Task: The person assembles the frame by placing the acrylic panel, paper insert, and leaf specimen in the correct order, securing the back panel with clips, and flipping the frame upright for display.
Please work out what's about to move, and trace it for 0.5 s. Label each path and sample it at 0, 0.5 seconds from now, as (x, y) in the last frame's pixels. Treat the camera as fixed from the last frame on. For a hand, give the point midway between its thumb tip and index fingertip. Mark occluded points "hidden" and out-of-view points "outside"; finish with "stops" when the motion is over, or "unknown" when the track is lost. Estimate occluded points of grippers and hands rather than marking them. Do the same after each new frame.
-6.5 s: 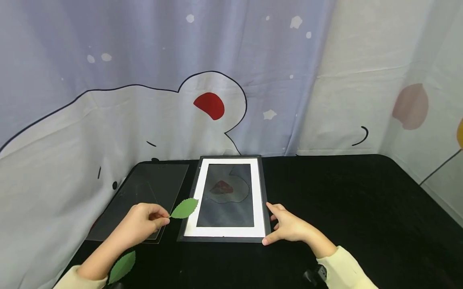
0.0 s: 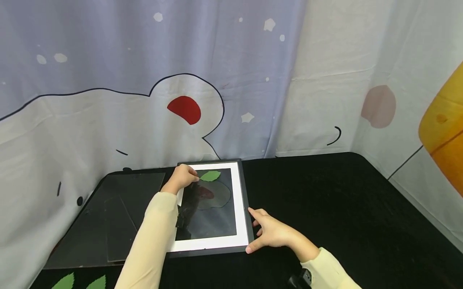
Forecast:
left hand: (196, 177) (196, 165)

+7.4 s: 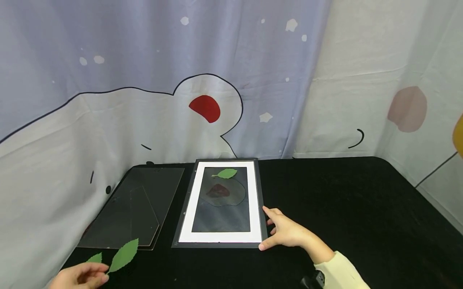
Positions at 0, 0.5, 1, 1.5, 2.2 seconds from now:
green leaf: (124, 255) (149, 228) (174, 210) (194, 194) (214, 178)
left hand: (110, 272) (133, 241) (159, 221) (179, 202) (199, 185)

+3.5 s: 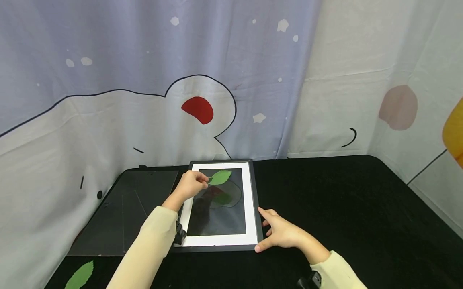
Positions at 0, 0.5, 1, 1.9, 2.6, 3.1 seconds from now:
green leaf: (220, 178) (222, 183) (221, 186) stops

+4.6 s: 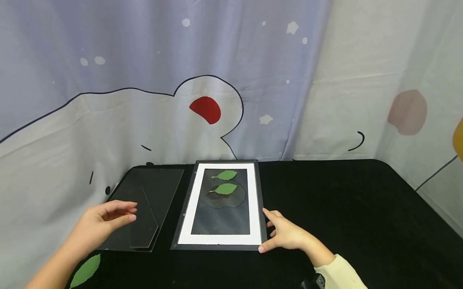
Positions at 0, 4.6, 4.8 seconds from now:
green leaf: (86, 271) (132, 222) (148, 217)
left hand: (137, 210) (120, 231) (135, 225)

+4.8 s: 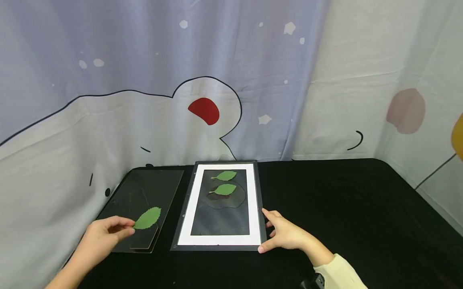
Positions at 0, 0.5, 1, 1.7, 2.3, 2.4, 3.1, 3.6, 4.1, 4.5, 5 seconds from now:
green leaf: (148, 218) (180, 209) (206, 205) (222, 204) (224, 207) stops
left hand: (135, 226) (167, 216) (191, 210) (208, 208) (210, 210) (211, 210) (211, 209) (211, 209) (202, 202) (179, 199) (140, 201)

